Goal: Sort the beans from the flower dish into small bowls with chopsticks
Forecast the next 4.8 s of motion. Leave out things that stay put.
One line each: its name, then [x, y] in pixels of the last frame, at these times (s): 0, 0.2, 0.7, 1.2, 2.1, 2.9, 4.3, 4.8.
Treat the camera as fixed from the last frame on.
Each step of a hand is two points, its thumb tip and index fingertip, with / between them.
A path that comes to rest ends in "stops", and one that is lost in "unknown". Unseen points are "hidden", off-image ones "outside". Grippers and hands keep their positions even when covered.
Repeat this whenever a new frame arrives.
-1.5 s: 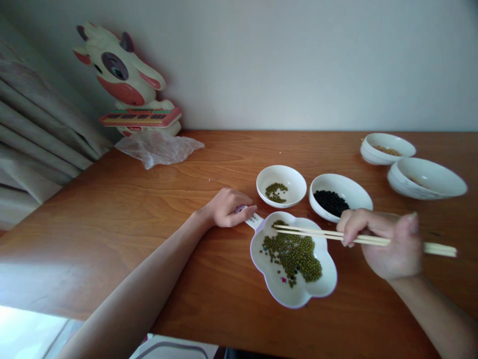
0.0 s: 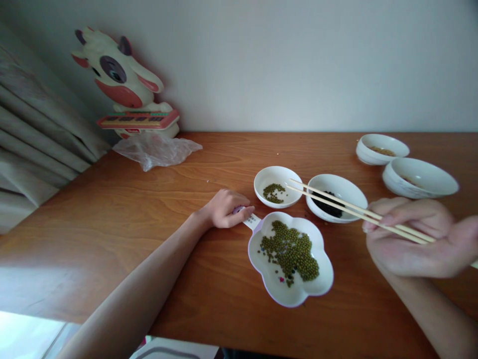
pair of wooden chopsticks: [377, 219] [375, 224] [367, 243] [350, 250] [342, 244] [346, 241] [361, 227] [355, 227]
right hand: outside/[387, 227] outside/[384, 232] [435, 207]/[365, 253] [386, 204]/[356, 259] [380, 213]/[339, 255] [373, 214]/[339, 250] [423, 196]/[357, 233] [403, 195]/[349, 233]

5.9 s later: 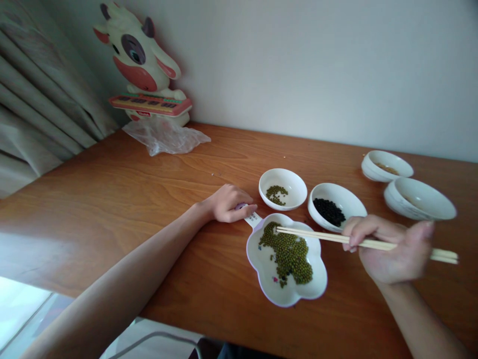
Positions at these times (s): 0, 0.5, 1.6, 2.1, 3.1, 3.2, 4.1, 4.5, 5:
pair of wooden chopsticks: [363, 242] [355, 241] [383, 224] [362, 239] [356, 241] [356, 242] [353, 241] [365, 243] [359, 240]
right hand: [432, 221]/[355, 249] [421, 219]/[349, 246] outside/[388, 228] [455, 220]/[360, 243] [436, 223]/[352, 248] [432, 222]/[351, 248] [418, 221]/[348, 249] [435, 223]/[360, 250] [432, 218]/[354, 247]

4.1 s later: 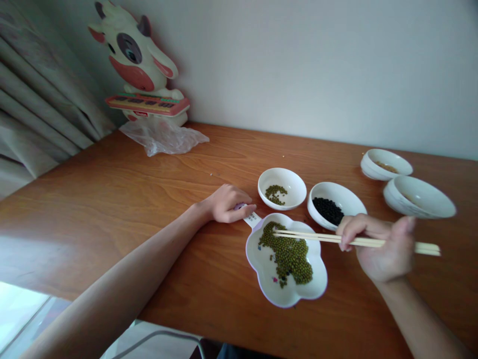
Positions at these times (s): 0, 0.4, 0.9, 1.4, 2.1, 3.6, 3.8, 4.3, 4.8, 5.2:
pair of wooden chopsticks: [353, 240] [365, 242] [359, 239] [355, 241] [358, 243] [384, 224] [370, 235] [350, 240] [349, 240] [358, 242]
right hand: [419, 219]/[348, 248] [436, 221]/[359, 249] [432, 217]/[354, 246] [423, 218]/[350, 248] [418, 218]/[353, 248] outside/[388, 228] [467, 219]/[370, 242] [407, 219]/[344, 246] [395, 216]/[343, 247] [424, 220]/[350, 249]

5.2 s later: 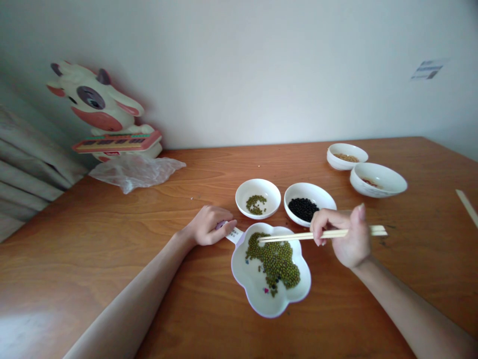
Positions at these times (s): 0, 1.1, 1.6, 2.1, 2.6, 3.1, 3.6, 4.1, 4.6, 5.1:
pair of wooden chopsticks: [322, 235] [321, 236] [318, 236] [324, 236] [341, 217] [333, 226] [318, 234] [317, 236] [343, 230] [342, 224]
right hand: [362, 205]/[319, 243] [363, 206]/[321, 246] [349, 206]/[317, 245] [358, 204]/[322, 244] [403, 197]/[348, 220] [391, 196]/[336, 230] [356, 207]/[315, 242] [341, 208]/[314, 244] [406, 209]/[342, 236] [403, 197]/[348, 228]

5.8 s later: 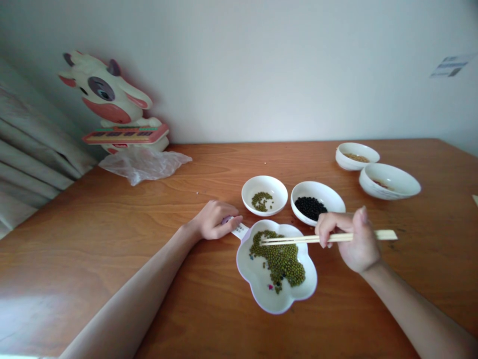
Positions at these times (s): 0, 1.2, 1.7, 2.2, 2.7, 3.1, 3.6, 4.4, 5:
pair of wooden chopsticks: [328, 238] [324, 238] [330, 238] [330, 238] [331, 237] [335, 237] [333, 234] [327, 236] [357, 220]
right hand: [361, 209]/[325, 247] [360, 207]/[322, 246] [378, 208]/[329, 246] [373, 209]/[328, 248] [373, 206]/[331, 248] [382, 205]/[333, 247] [391, 203]/[333, 241] [367, 207]/[324, 244] [434, 202]/[362, 225]

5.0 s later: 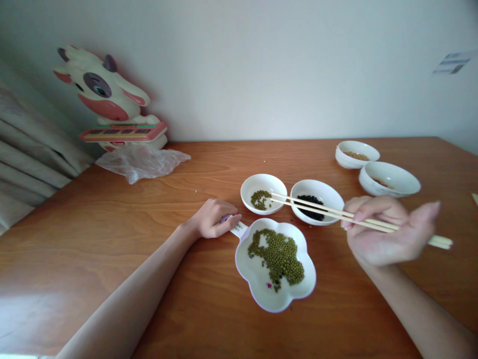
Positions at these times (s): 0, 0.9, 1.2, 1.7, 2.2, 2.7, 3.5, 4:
pair of wooden chopsticks: [356, 218] [328, 241] [331, 241] [336, 240] [314, 242] [309, 249] [347, 282] [341, 277]
right hand: [435, 200]/[362, 223] [355, 206]/[328, 247] [359, 198]/[338, 248] [370, 193]/[342, 247] [347, 209]/[313, 249] [339, 217]/[311, 258] [412, 270]/[355, 292] [392, 270]/[344, 281]

